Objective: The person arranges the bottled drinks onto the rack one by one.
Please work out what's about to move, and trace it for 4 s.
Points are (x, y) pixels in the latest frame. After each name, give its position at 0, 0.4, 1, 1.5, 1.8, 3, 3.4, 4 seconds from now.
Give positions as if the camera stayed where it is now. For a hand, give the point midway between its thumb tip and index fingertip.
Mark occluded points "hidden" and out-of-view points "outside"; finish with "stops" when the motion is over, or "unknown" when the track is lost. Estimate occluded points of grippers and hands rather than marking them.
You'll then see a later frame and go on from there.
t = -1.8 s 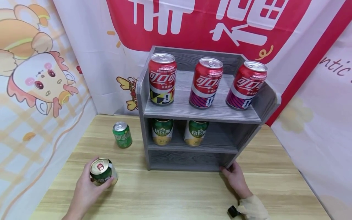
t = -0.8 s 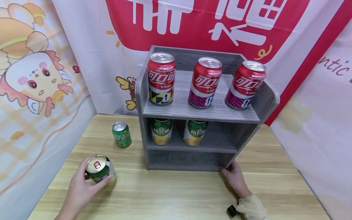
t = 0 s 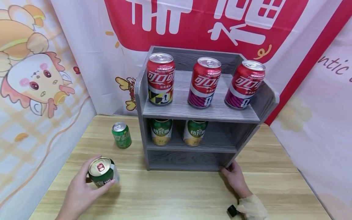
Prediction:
green and gold kvass can: (103, 172) (108, 172) (113, 173) (121, 170) (125, 169) (141, 166) (151, 163) (171, 158)
left hand: (106, 167) (112, 169) (117, 169) (124, 166) (128, 165) (145, 163) (154, 161) (174, 157)

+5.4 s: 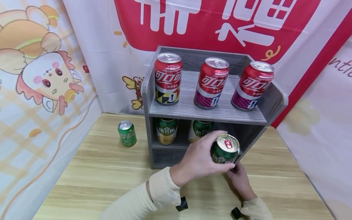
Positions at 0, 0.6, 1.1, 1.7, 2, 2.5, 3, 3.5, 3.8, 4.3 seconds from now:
green and gold kvass can: (225, 150) (233, 143) (237, 138) (238, 136) (240, 135) (240, 136) (240, 135) stops
left hand: (227, 148) (233, 140) (234, 136) (235, 132) (239, 131) (240, 134) (240, 131) (238, 129) stops

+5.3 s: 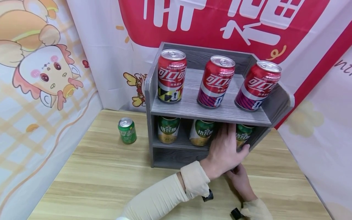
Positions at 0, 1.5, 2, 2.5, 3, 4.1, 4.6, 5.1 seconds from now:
left hand: (239, 131) (237, 148) (233, 164) (224, 172) (211, 171) (175, 165) (161, 161) (144, 157)

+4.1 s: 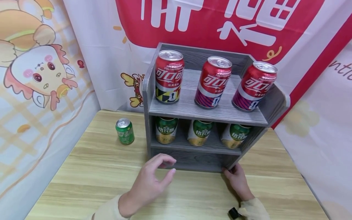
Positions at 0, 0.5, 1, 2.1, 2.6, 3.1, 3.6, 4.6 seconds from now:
left hand: (173, 165) (159, 161) (142, 158) (115, 139) (115, 129) (119, 125) (123, 124) (124, 127)

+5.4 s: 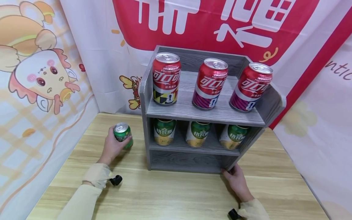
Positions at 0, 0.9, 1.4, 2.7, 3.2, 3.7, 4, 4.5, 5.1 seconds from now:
small green soda can: (123, 136) (121, 140) (119, 143) (113, 159) (118, 167) (125, 171) (131, 173) (139, 172) (150, 172)
left hand: (122, 131) (121, 135) (119, 139) (115, 155) (121, 165) (128, 169) (133, 169) (141, 169) (153, 170)

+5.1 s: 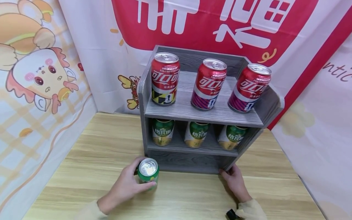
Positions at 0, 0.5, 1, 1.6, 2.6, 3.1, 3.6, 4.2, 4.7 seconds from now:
small green soda can: (149, 172) (159, 170) (162, 165) (164, 160) stops
left hand: (151, 170) (161, 169) (163, 163) (165, 156) (165, 151) (165, 150) (167, 151) (162, 151) (160, 155)

